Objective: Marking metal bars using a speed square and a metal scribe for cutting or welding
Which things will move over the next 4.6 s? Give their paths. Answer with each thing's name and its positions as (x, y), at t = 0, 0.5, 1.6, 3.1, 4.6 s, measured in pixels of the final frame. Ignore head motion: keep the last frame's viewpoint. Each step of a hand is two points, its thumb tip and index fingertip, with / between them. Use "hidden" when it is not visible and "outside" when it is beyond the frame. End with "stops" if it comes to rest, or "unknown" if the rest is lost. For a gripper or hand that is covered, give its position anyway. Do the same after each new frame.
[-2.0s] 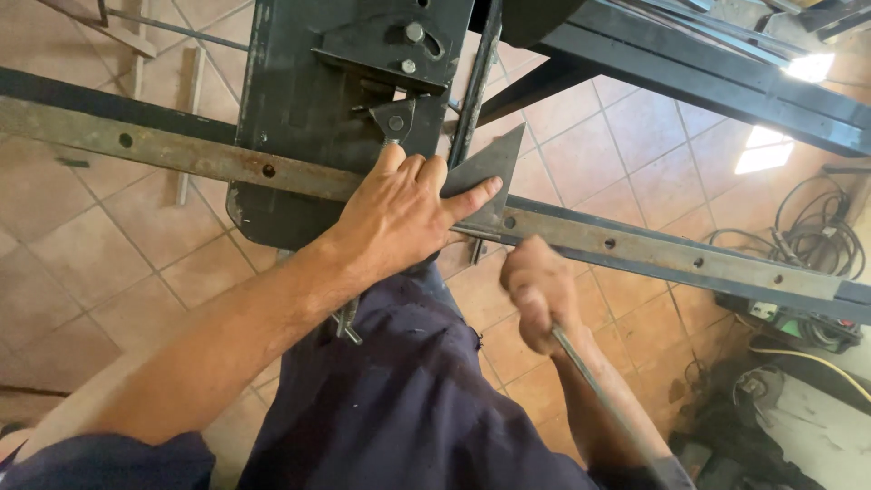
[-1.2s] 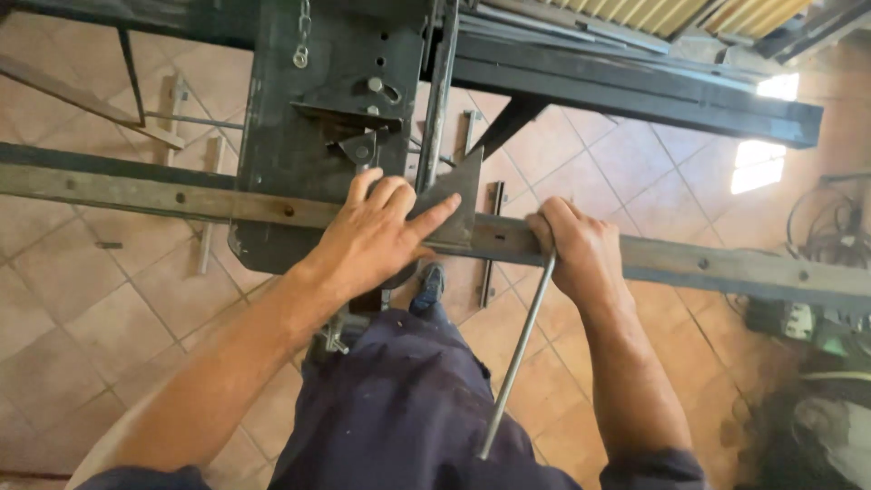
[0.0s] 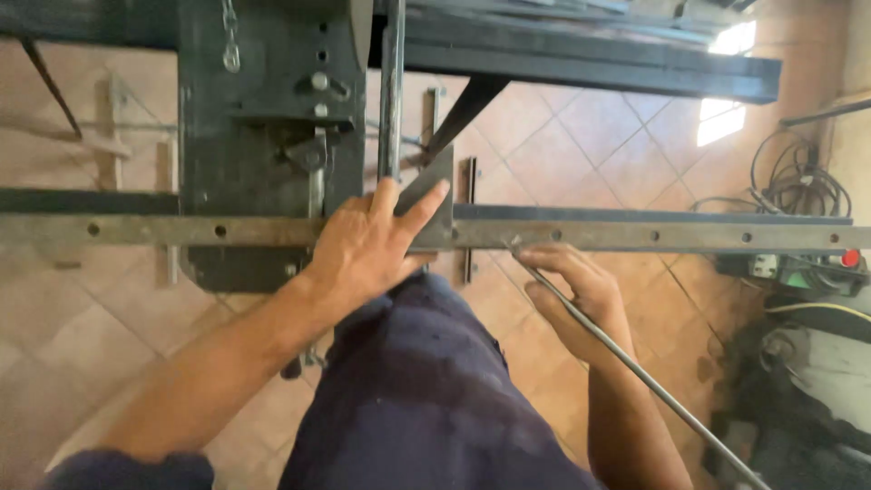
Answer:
long pointed metal scribe: (637, 370) (633, 337) (552, 338) (557, 322) (520, 307)
left hand: (430, 260)/(445, 185) (452, 258)/(454, 186) (445, 259)/(457, 189) (419, 256)/(426, 184) (421, 251)/(427, 184)
right hand: (525, 282)/(520, 255) (507, 245)/(509, 245) (483, 240)/(478, 250) (507, 259)/(496, 287) (471, 246)/(468, 274)

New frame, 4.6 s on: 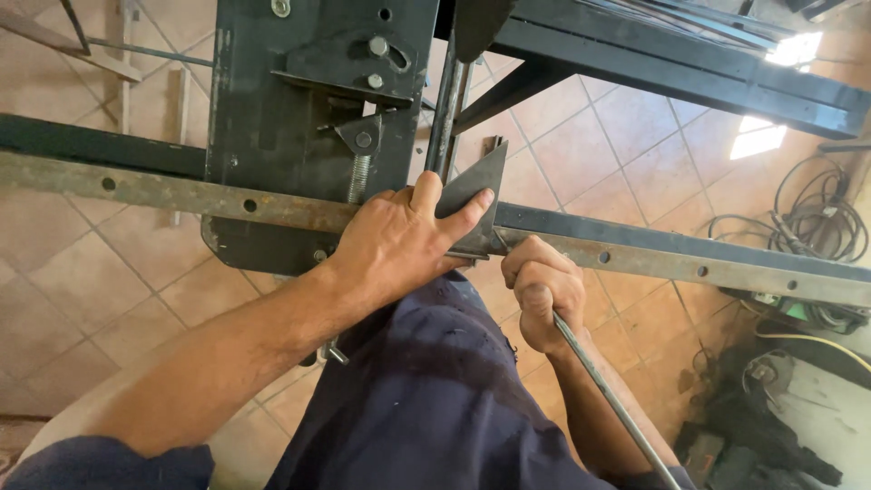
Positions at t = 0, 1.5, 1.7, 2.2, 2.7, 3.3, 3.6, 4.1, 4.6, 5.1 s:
dark triangular speed square: (468, 212) (468, 208) (466, 208) (469, 219) (548, 238) (523, 235) (489, 226) (523, 230) stops
long pointed metal scribe: (585, 361) (563, 363) (555, 382) (584, 374) (680, 391) (788, 429) (739, 406) (683, 389) (671, 377) (659, 377)
rusty flat metal bar with holes: (476, 237) (476, 237) (476, 237) (497, 229) (533, 239) (503, 249) stops
left hand: (466, 264)/(486, 196) (462, 261)/(483, 196) (461, 261)/(480, 197) (458, 268)/(492, 199) (527, 286)/(584, 225) (506, 278)/(530, 218) (470, 286)/(492, 208) (532, 286)/(535, 200) (523, 291)/(531, 206) (521, 286)/(533, 208)
right hand: (544, 289)/(524, 306) (521, 281)/(511, 302) (518, 308)/(508, 333) (579, 233)/(575, 242) (673, 249)/(673, 262) (746, 398)/(718, 355) (698, 344)/(683, 346) (641, 323)/(616, 335) (627, 309)/(600, 327) (613, 306)/(588, 322)

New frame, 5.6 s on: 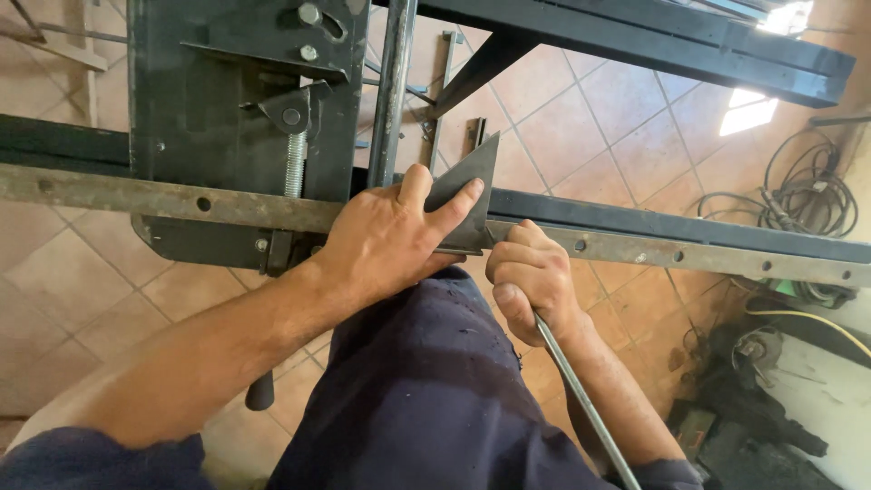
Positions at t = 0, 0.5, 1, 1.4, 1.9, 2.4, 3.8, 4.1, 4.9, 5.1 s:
dark triangular speed square: (461, 204) (460, 202) (462, 200) (460, 209) (459, 213) (438, 210) stops
long pointed metal scribe: (559, 359) (542, 358) (556, 388) (554, 374) (639, 381) (656, 375) (582, 364) (552, 358) (537, 382) (532, 362)
left hand: (463, 264)/(475, 181) (463, 260)/(474, 179) (457, 257)/(482, 180) (457, 264)/(480, 189) (459, 268)/(481, 192) (435, 268)/(456, 185) (433, 260)/(455, 183) (432, 263)/(455, 183) (437, 269)/(448, 180) (442, 266)/(446, 181)
right hand: (508, 285)/(510, 300) (500, 289)/(506, 299) (496, 340)/(500, 346) (506, 305)/(499, 306) (623, 286)/(597, 269) (653, 265)/(602, 256) (526, 285)/(512, 310) (499, 282)/(490, 304) (476, 342)/(487, 327) (480, 306)/(484, 304)

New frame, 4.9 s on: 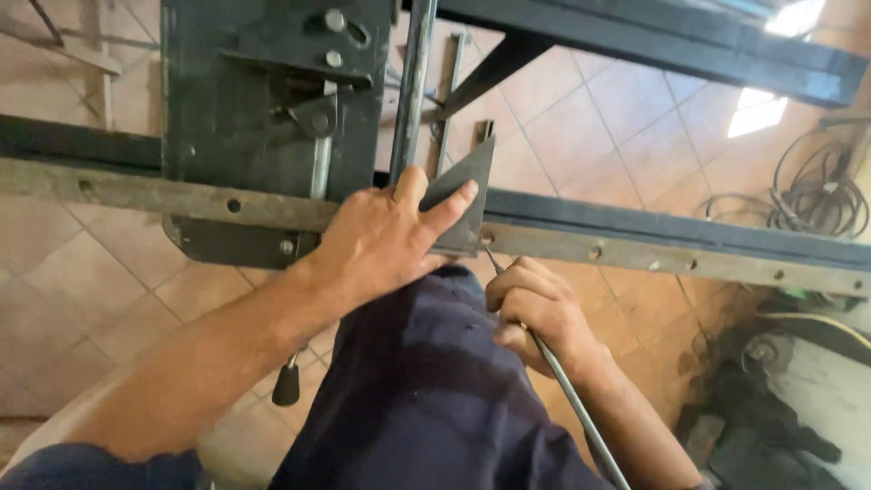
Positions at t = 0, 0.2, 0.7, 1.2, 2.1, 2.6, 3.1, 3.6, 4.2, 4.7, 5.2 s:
dark triangular speed square: (456, 208) (457, 207) (457, 209) (527, 217) (615, 228) (607, 226) (605, 227) (600, 230) (610, 227) (607, 226) (593, 223)
long pointed metal scribe: (561, 378) (556, 359) (617, 424) (738, 407) (763, 361) (749, 366) (725, 369) (694, 382) (736, 366) (702, 392) (727, 387)
left hand: (457, 270)/(469, 183) (462, 266)/(467, 183) (436, 263)/(472, 187) (511, 273)/(543, 194) (615, 284)/(634, 207) (605, 281)/(626, 207) (605, 281)/(622, 207) (591, 280)/(625, 215) (607, 274)/(639, 207) (599, 276)/(630, 209) (587, 270)/(617, 203)
right hand: (503, 339)/(510, 325) (507, 304)/(506, 303) (568, 367)/(536, 362) (686, 342)/(667, 325) (697, 274)/(706, 271) (669, 264)/(679, 283) (663, 270)/(663, 278) (640, 288)/(640, 294) (667, 276)/(663, 283) (619, 318)/(620, 319) (688, 337)/(658, 320)

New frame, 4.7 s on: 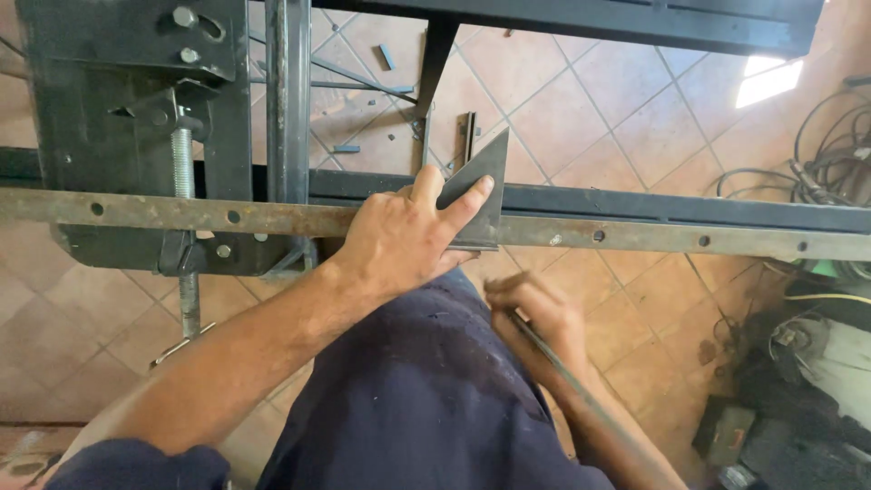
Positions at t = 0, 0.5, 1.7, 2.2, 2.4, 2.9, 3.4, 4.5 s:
dark triangular speed square: (474, 203) (452, 200) (451, 198) (451, 197) (452, 198) (451, 198) (448, 196) (366, 204)
long pointed metal scribe: (569, 378) (585, 371) (566, 350) (558, 347) (561, 345) (573, 367) (589, 382) (539, 317)
rusty flat metal bar with holes: (460, 227) (460, 227) (460, 227) (460, 227) (460, 227) (460, 227) (460, 227) (424, 219)
left hand: (475, 257)/(491, 182) (458, 252)/(467, 176) (459, 255)/(469, 176) (457, 253)/(469, 174) (460, 248)/(469, 174) (451, 251)/(469, 176) (450, 248)/(467, 174) (375, 257)/(387, 185)
right hand: (487, 302)/(486, 302) (545, 317)/(521, 301) (514, 300)/(508, 310) (501, 303)/(511, 301) (501, 282)/(508, 297) (533, 321)/(525, 326) (526, 339)/(515, 344) (532, 209)/(552, 214)

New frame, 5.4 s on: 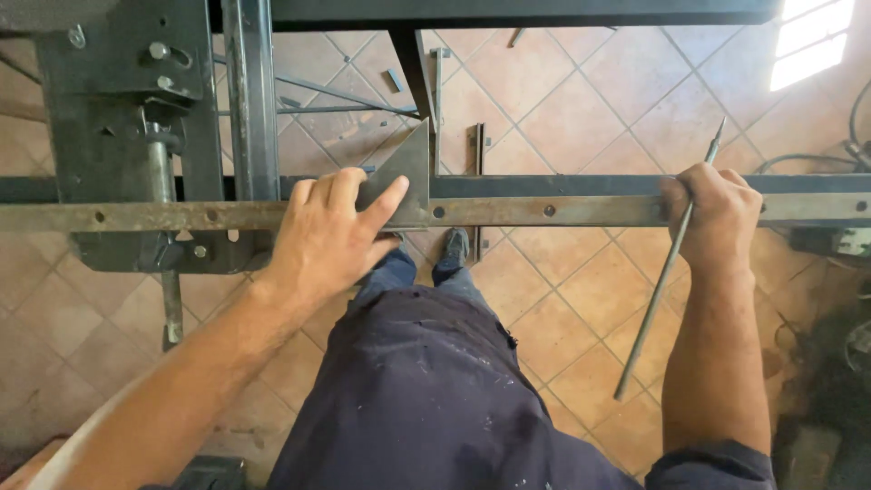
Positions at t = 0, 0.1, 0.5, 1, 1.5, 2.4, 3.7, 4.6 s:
dark triangular speed square: (401, 188) (404, 183) (419, 181) (422, 176) (425, 178) (424, 173) (412, 174) (404, 173)
long pointed metal scribe: (671, 259) (667, 241) (730, 257) (625, 269) (578, 289) (511, 291) (636, 274) (628, 262)
left hand: (392, 244)/(400, 180) (415, 239)/(416, 163) (443, 237)/(428, 141) (448, 230)/(433, 139) (442, 234)/(436, 139) (438, 222)/(437, 133) (438, 221)/(425, 138) (429, 220)/(414, 135)
right hand: (670, 177)/(685, 195) (676, 176)/(679, 190) (698, 171)/(674, 140) (557, 175)/(541, 155) (494, 213)/(477, 228) (456, 227)/(463, 250) (558, 149)/(542, 198) (559, 149)/(543, 197)

